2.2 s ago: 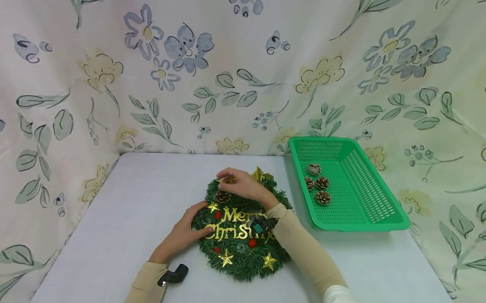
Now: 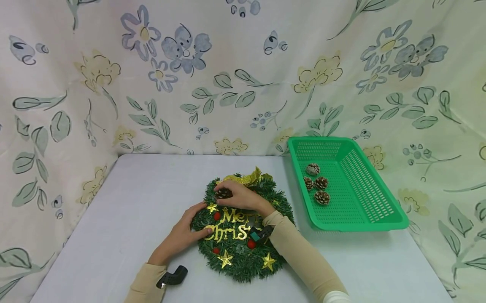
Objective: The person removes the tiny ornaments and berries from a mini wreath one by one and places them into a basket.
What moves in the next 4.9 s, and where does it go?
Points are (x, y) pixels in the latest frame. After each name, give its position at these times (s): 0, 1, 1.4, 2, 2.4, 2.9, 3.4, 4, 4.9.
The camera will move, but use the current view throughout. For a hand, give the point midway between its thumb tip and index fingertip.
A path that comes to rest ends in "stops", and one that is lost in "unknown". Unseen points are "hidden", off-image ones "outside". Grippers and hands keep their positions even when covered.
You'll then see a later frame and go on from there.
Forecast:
brown pine cone: (224, 193) (224, 193) (225, 192) (228, 190) (231, 192) (239, 197) (246, 199) (255, 196) (271, 187)
right hand: (214, 197) (214, 196) (215, 194) (216, 193) (219, 195) (229, 200) (236, 202) (245, 200) (262, 190)

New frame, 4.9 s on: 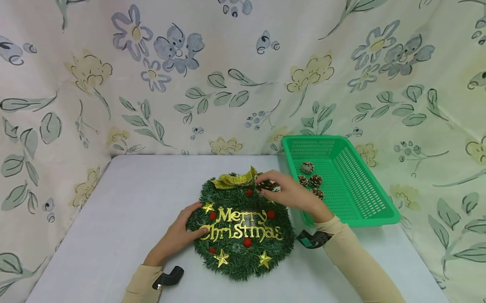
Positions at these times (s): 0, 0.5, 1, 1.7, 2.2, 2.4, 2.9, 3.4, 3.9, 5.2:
brown pine cone: (266, 185) (271, 183) (277, 179) (287, 175) (296, 171) (300, 169) (306, 164) (311, 163) (316, 164) (323, 171)
right hand: (257, 188) (263, 185) (268, 181) (279, 176) (288, 172) (293, 169) (300, 164) (305, 163) (310, 163) (318, 170)

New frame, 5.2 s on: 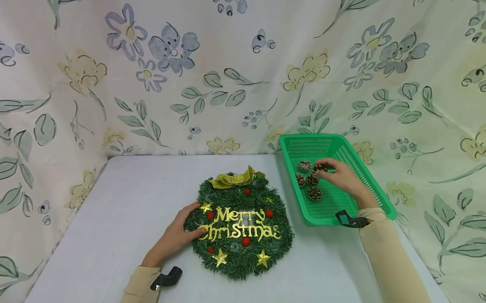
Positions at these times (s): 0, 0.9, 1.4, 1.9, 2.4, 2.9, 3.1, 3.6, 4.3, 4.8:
brown pine cone: (320, 169) (322, 172) (324, 175) (313, 177) stops
right hand: (315, 168) (318, 171) (319, 173) (320, 173) (318, 171) (313, 169) (311, 168) (300, 172) (287, 176) (279, 182)

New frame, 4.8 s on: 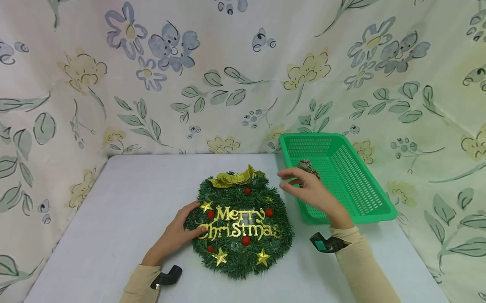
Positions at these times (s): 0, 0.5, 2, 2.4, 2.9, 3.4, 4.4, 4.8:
right hand: (279, 181) (271, 189) (249, 211) (245, 215) (242, 221) (241, 228) (241, 235) (240, 241)

